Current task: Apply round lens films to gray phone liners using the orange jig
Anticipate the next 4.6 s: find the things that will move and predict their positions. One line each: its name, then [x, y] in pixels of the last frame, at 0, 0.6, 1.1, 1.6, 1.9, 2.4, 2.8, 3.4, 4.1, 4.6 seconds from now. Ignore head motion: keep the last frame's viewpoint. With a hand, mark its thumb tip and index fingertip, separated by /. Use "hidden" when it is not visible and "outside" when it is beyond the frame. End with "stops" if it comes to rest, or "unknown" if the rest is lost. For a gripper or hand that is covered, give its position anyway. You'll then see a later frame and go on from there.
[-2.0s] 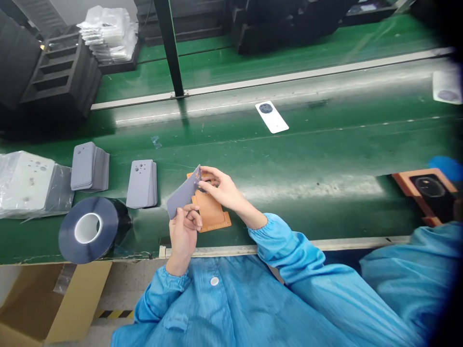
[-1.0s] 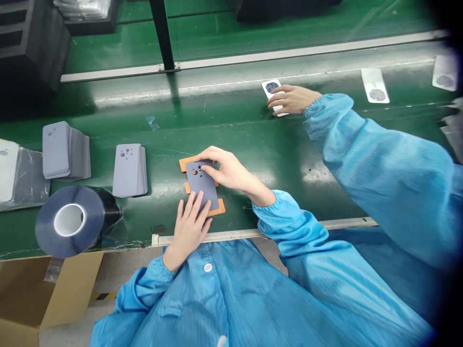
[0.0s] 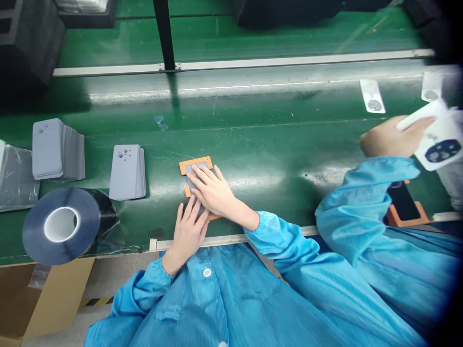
gray phone liner with white face: [197, 185] [193, 197] [166, 200] [187, 127] [194, 113] [246, 98] stops
round black lens film: hidden hidden hidden hidden hidden hidden [143, 212] [141, 216] [127, 212] [138, 211]
dark blue roll of lens films: [61, 226] [61, 226] [61, 226] [61, 226] [61, 226] [63, 234] [74, 231] [48, 228] [49, 226] [50, 224]
left hand: [204, 220]/[210, 207] [185, 203]/[184, 192] [171, 199]/[166, 190] [110, 236]/[110, 232] [112, 243]/[105, 243] [150, 220]/[155, 221] [133, 224]/[138, 221] [144, 220]/[141, 214] [119, 217]/[121, 214] [134, 214]/[137, 212]
right hand: [194, 189]/[187, 177] [202, 198]/[195, 183] [193, 205]/[188, 189] [200, 132]/[203, 126] [208, 125]/[208, 119] [166, 191]/[165, 191] [157, 212]/[148, 214] [153, 213]/[145, 216] [164, 203]/[161, 204] [147, 219]/[145, 200]

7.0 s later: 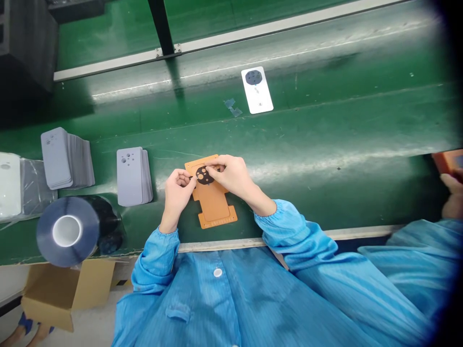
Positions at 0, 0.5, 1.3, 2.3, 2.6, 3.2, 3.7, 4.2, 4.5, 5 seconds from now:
gray phone liner with white face: [130, 176] [130, 176] [130, 176] [127, 183] [148, 182] [209, 196] [209, 198] [205, 191] [203, 188] [207, 199]
left hand: [197, 177]/[190, 178] [197, 178]/[190, 178] [197, 182]/[190, 180] [143, 195]/[158, 192] [165, 202]/[179, 192] [217, 239]/[222, 238] [216, 227]/[223, 211] [215, 226]/[222, 211] stops
right hand: [209, 168]/[204, 167] [209, 167]/[210, 162] [213, 169]/[213, 163] [211, 169]/[212, 165] [213, 162]/[214, 157] [214, 181]/[204, 163] [220, 182]/[202, 167] [212, 187]/[198, 171] [204, 191]/[195, 179] [216, 186]/[216, 177]

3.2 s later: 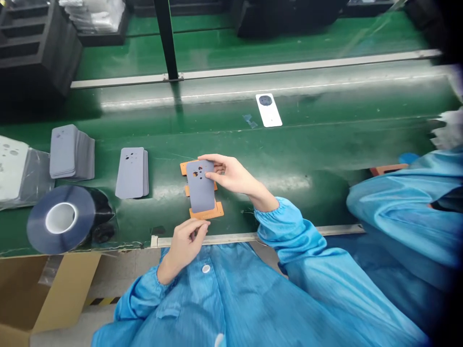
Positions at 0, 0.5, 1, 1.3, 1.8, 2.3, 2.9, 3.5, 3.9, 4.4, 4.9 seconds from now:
gray phone liner with white face: [201, 186] [201, 188] [197, 183] [196, 180] [199, 186] [176, 193] [169, 170] [196, 116] [173, 123] stops
round black lens film: hidden hidden hidden hidden hidden [173, 176] [159, 155] [193, 106] [188, 109] stops
dark blue roll of lens films: [61, 219] [61, 219] [61, 219] [61, 219] [61, 219] [61, 219] [61, 219] [61, 219] [57, 226] [69, 225] [71, 223]
left hand: [206, 225]/[210, 226] [205, 220]/[212, 205] [204, 220]/[211, 206] [204, 220]/[211, 207] [205, 216]/[209, 206] [171, 196]/[171, 189] [157, 199]/[152, 192] [109, 236]/[95, 237] [125, 223]/[132, 230] [139, 223]/[149, 210] [102, 226]/[116, 216]
right hand: [206, 174]/[198, 160] [210, 177]/[196, 164] [203, 183]/[192, 169] [197, 187]/[189, 176] [207, 182]/[207, 176] [191, 206]/[185, 195] [194, 175]/[192, 166] [209, 125]/[211, 121] [175, 161]/[177, 161] [144, 221]/[148, 216] [162, 214]/[160, 221]

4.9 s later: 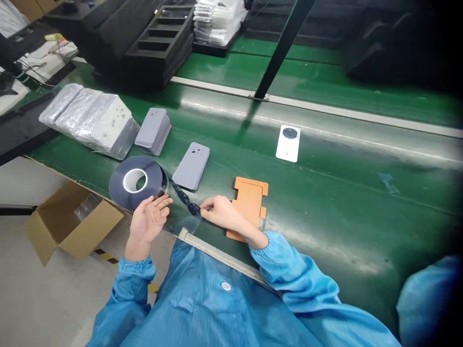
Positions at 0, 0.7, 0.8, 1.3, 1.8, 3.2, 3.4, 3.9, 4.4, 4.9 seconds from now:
round black lens film: [194, 208] [190, 203] [189, 202] [209, 203] [254, 193] stops
dark blue roll of lens films: [135, 182] [124, 172] stops
left hand: [156, 196]/[167, 194] [191, 211]/[192, 206] [185, 207]/[186, 206] [202, 199]/[199, 198] [240, 192]/[238, 187] [243, 192]/[240, 187] [243, 192]/[240, 187] [243, 193]/[240, 187] [236, 184]/[232, 185] [207, 179]/[213, 182]
right hand: [205, 213]/[200, 217] [199, 209]/[191, 210] [199, 208]/[191, 208] [215, 200]/[209, 200] [261, 192]/[256, 189] [261, 193]/[257, 190] [262, 193]/[260, 190] [260, 194]/[261, 190] [266, 199]/[260, 191] [265, 198]/[261, 190]

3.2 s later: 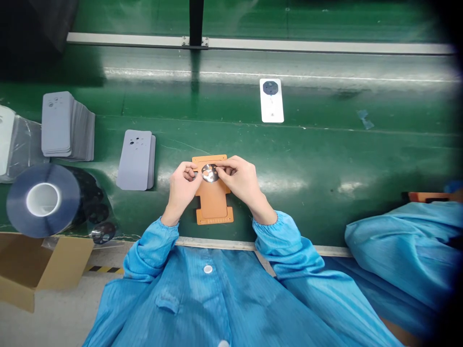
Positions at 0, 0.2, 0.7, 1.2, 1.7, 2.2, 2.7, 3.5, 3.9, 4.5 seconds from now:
gray phone liner with white face: [135, 159] [135, 159] [135, 159] [135, 159] [138, 163] [148, 167] [194, 173] [213, 192] [212, 191] [209, 183]
left hand: [201, 175]/[197, 170] [201, 174]/[197, 170] [201, 175]/[197, 170] [188, 170]/[187, 171] [154, 176]/[163, 176] [153, 179]/[170, 175] [199, 198]/[213, 199] [208, 221]/[218, 205] stops
right hand: [219, 169]/[214, 167] [219, 168]/[217, 166] [218, 171]/[220, 165] [225, 174]/[219, 166] [223, 172]/[219, 165] [221, 168]/[218, 165] [208, 160]/[210, 138] [222, 177]/[208, 161] [216, 179]/[209, 160] [202, 183]/[199, 172]

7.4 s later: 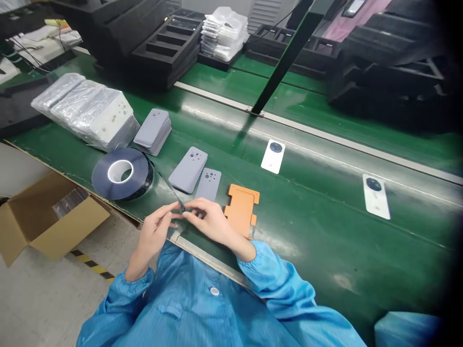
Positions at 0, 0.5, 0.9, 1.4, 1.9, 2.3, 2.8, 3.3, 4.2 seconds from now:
gray phone liner: [208, 186] [208, 186] [208, 186] [208, 186] [208, 186] [208, 186] [208, 186] [208, 186] [203, 208]
round black lens film: [181, 207] [179, 212] [165, 203] [227, 209] [243, 201] stops
left hand: [175, 213]/[180, 204] [183, 212]/[183, 207] [161, 202]/[161, 199] [223, 206]/[223, 203] [234, 199]/[233, 196] [236, 199]/[232, 198] [237, 200]/[233, 198] [237, 200]/[232, 198] [205, 246]/[207, 221]
right hand: [184, 213]/[182, 208] [189, 215]/[180, 213] [191, 215]/[183, 213] [237, 207]/[233, 204] [253, 202]/[249, 200] [254, 203]/[249, 199] [254, 201]/[251, 198] [254, 202]/[253, 199] [258, 204]/[253, 200]

